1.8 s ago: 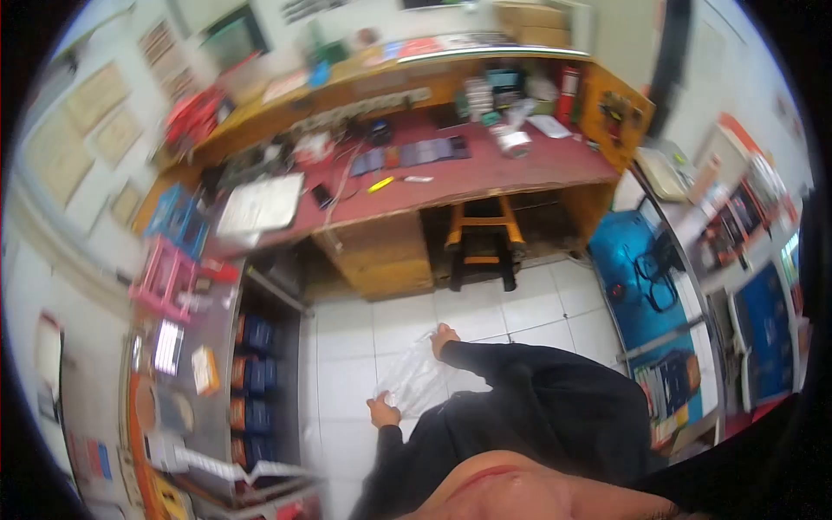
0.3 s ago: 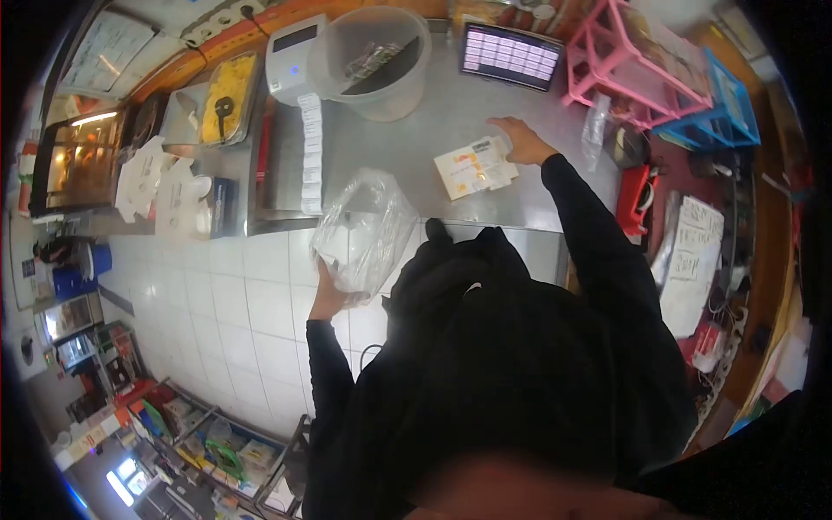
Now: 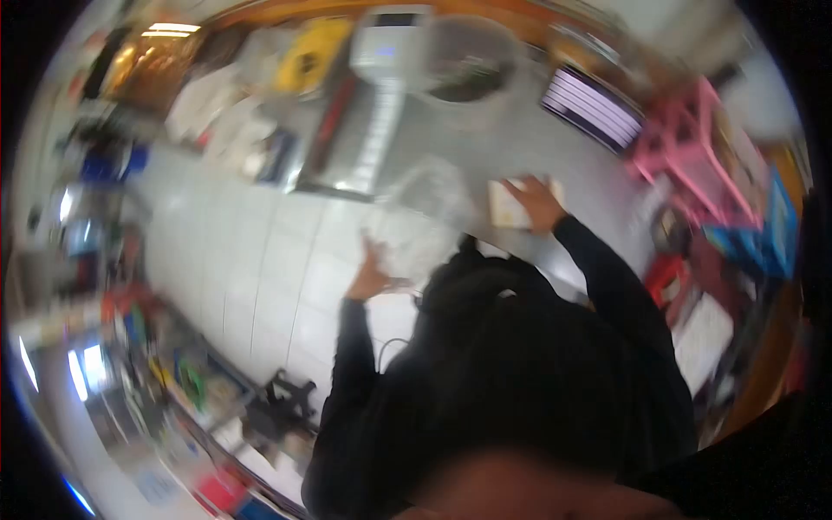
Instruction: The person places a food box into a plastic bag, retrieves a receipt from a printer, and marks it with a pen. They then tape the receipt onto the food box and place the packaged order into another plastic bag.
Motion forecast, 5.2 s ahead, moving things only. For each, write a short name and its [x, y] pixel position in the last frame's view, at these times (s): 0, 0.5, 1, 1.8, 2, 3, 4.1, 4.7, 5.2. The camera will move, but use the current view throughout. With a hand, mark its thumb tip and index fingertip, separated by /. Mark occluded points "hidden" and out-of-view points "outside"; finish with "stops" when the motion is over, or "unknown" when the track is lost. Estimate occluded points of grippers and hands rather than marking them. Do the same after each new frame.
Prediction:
clear plastic bag: [422, 218] [512, 209] [522, 207] [563, 231] [556, 225] [606, 264] [606, 264] [606, 264] [579, 251]
white and orange food box: [523, 203] [611, 153] [539, 221] [561, 220] [550, 212] [578, 252] stops
left hand: [410, 286]/[364, 232] [488, 260]/[466, 207] [524, 261]/[516, 204] [516, 252]/[525, 201] [519, 238]/[516, 184] [609, 181]/[603, 152] [625, 197]/[603, 174] [614, 205]/[607, 176] [556, 198]/[568, 175]
right hand: [528, 229]/[505, 180] [608, 188]/[621, 119] [555, 245]/[539, 201] [562, 244]/[561, 200] [551, 236]/[549, 192] [748, 360]/[746, 353] [731, 412]/[731, 413] [701, 330]/[696, 297] [551, 270]/[551, 263]

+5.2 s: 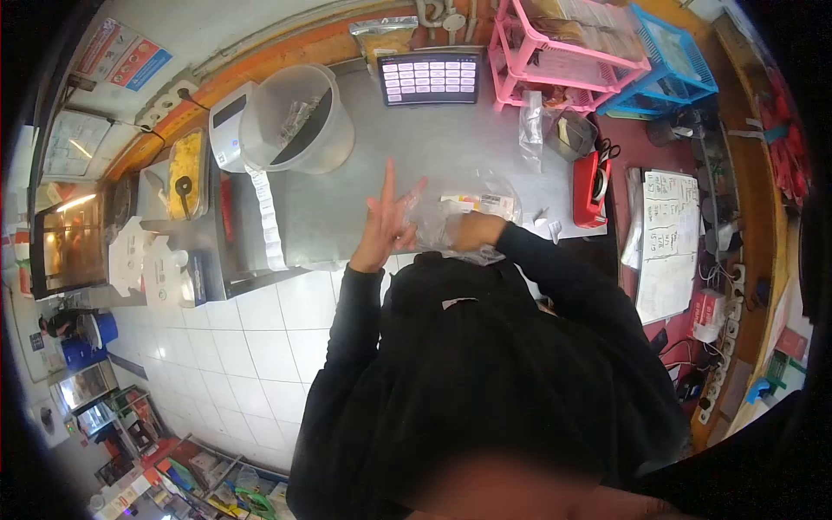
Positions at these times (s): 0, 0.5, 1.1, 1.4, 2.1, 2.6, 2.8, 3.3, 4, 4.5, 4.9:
clear plastic bag: [468, 214] [456, 219] [465, 217] [477, 207] [458, 222] [438, 211] [458, 211] [449, 210] [479, 180] [459, 69] [451, 149]
white and orange food box: [477, 209] [477, 209] [477, 209] [477, 209] [477, 209] [429, 202] [446, 221] [443, 204] [467, 162] [451, 61] [430, 142]
left hand: [361, 196]/[390, 162] [353, 207]/[388, 174] [358, 208]/[393, 172] [408, 238]/[431, 180] [420, 214]/[423, 181] [482, 230]/[490, 173] [486, 194]/[476, 145] [510, 273]/[522, 223] [436, 216]/[459, 192] [457, 225]/[471, 216] [419, 194]/[406, 175]
right hand: [454, 246]/[454, 240] [440, 247]/[440, 244] [438, 211]/[435, 211] [427, 241]/[422, 234] [436, 242]/[441, 239] [496, 231]/[480, 216] [482, 201]/[488, 150] [432, 211]/[435, 182] [475, 114]/[490, 89] [472, 116]/[485, 99] [460, 144]/[457, 137]

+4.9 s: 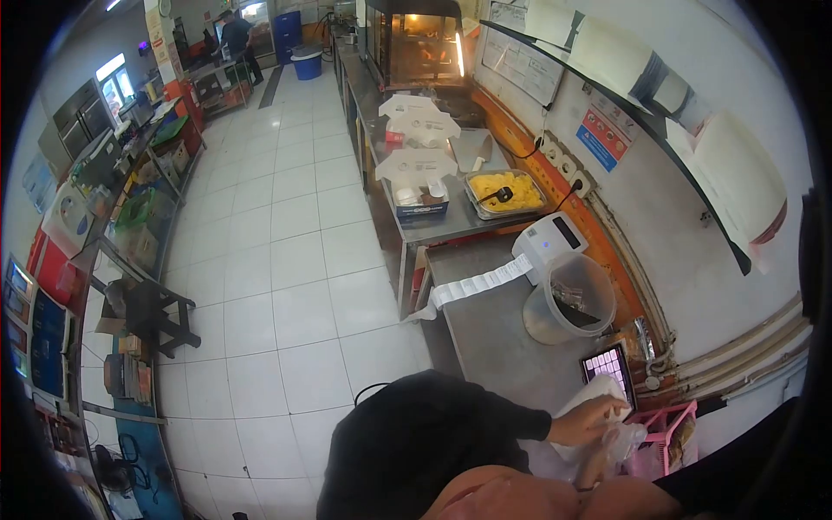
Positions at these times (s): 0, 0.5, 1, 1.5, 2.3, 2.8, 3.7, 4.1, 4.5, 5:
clear plastic bag: [605, 426] [564, 434] [547, 434] [546, 432] [541, 436] [542, 436] [537, 462] [532, 464] [535, 465] [523, 454]
white and orange food box: [591, 409] [543, 441] [529, 444] [534, 444] [528, 447] [527, 447] [533, 448] [539, 453] [530, 459] [536, 444]
left hand: [609, 425]/[619, 415] [545, 441]/[543, 436] [536, 445]/[528, 443] [536, 441]/[527, 441] [537, 443]/[528, 440] [537, 443]/[527, 439] [529, 445]/[534, 446] [546, 446]/[547, 444] [534, 451]/[536, 447] [527, 443]/[528, 441]
right hand: [627, 432]/[624, 428] [589, 443]/[582, 442] [592, 469]/[597, 472] [591, 482]/[594, 484] [594, 479]/[603, 476] [605, 479]/[605, 482] [560, 445]/[566, 445] [543, 446]/[548, 447] [539, 455]/[550, 452] [533, 453]/[539, 447]

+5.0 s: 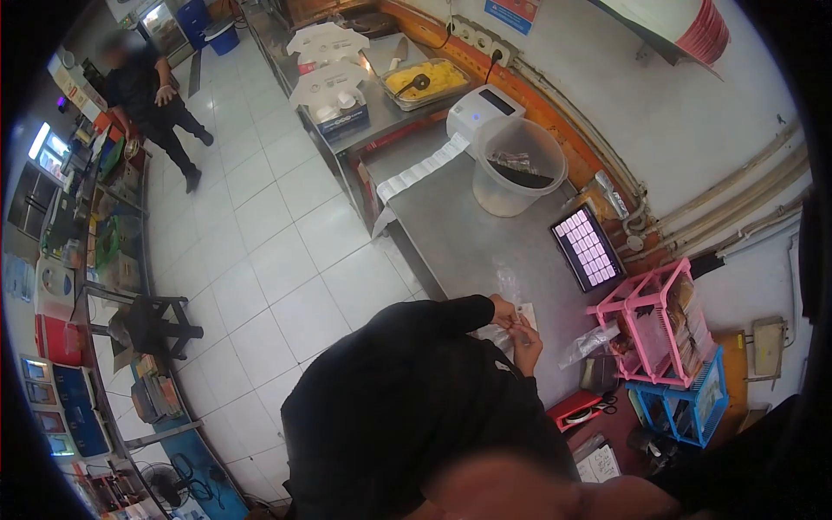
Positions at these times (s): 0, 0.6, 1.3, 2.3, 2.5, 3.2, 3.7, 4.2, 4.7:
clear plastic bag: [507, 335] [494, 307] [479, 292] [484, 287] [482, 285] [490, 295] [478, 386] outside outside
white and orange food box: [517, 322] [504, 306] [497, 294] [495, 304] [493, 305] [485, 321] [462, 405] outside outside
left hand: [511, 324]/[512, 322] [502, 304]/[497, 293] [491, 293]/[492, 293] [490, 292]/[486, 294] [485, 289]/[483, 290] [490, 300]/[487, 298] [491, 364]/[491, 359] outside outside
right hand: [513, 331]/[519, 325] [510, 306]/[505, 314] [499, 299]/[498, 296] [493, 300]/[492, 300] [496, 294]/[498, 298] [499, 324]/[499, 319] [464, 411]/[465, 408] outside outside

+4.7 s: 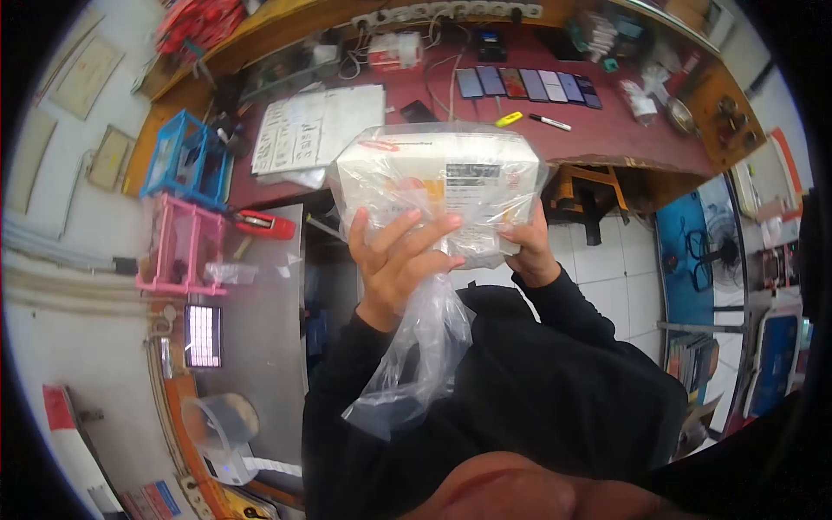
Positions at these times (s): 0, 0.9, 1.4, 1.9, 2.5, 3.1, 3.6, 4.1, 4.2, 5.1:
clear plastic bag: [432, 247] [391, 296] [378, 275] [404, 245] [443, 200] [466, 209] [498, 128] [543, 27] [545, 26] [563, 23]
white and orange food box: [439, 192] [405, 299] [392, 282] hidden hidden [480, 207] [512, 126] [550, 17] [550, 16] [555, 9]
steel bowl of food: [681, 117] [681, 117] [681, 117] [681, 117] [680, 116] [575, 39] [528, 20] stops
left hand: [457, 256]/[447, 260] [400, 254]/[397, 250] [375, 271]/[373, 277] [440, 176]/[434, 188] [450, 180]/[446, 197] [447, 204]/[448, 219] [477, 131]/[485, 135] [567, 26]/[553, 18] [574, 32]/[564, 16] [589, 42]/[591, 26]
right hand: [504, 230]/[495, 169] [476, 290]/[485, 288] [575, 291]/[573, 291] [683, 138]/[679, 142] [679, 130]/[678, 133] [586, 59]/[583, 61] [530, 62]/[518, 69] [576, 33]/[560, 18] [581, 32]/[564, 18] [598, 27]/[570, 17]

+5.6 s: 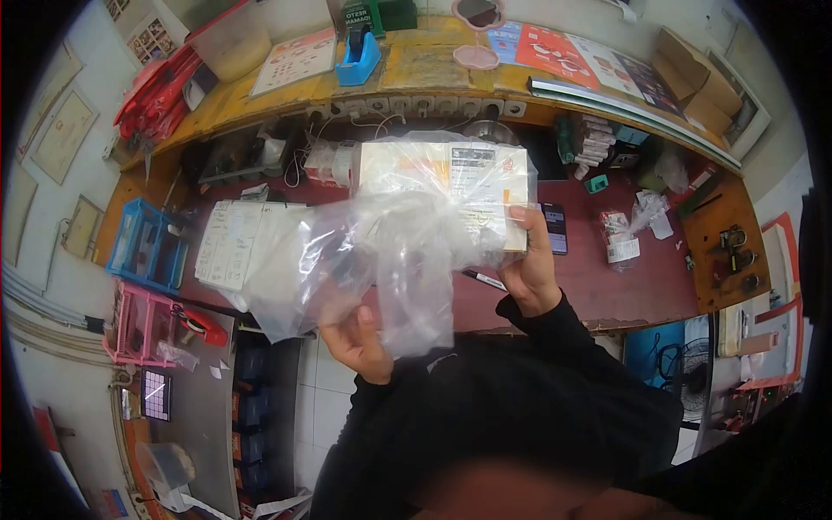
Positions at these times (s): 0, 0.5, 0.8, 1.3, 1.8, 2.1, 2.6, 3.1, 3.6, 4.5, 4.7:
clear plastic bag: [410, 227] [417, 248] [416, 261] [382, 278] [369, 295] [348, 280] [292, 171] [260, 58] outside [435, 157] [401, 161]
white and orange food box: [442, 198] [438, 204] [432, 217] [398, 252] [382, 268] [372, 263] [312, 174] [269, 56] [481, 20] [459, 138] [448, 160]
left hand: [364, 314]/[343, 301] [373, 303]/[355, 281] [370, 297]/[356, 270] [348, 304]/[340, 277] [320, 314]/[320, 291] [309, 295]/[321, 272] [241, 213]/[304, 198] [207, 118]/[271, 113] [523, 186]/outside [342, 238]/[346, 180] [325, 244]/[362, 186]
right hand: [516, 211]/[497, 185] [514, 222]/[500, 181] [510, 238]/[503, 186] [462, 251]/[451, 215] [441, 271]/[439, 221] [432, 268]/[426, 217] [327, 192]/[344, 104] outside [532, 5]/[478, 4] [527, 50]/[473, 58] [532, 63]/[473, 58]

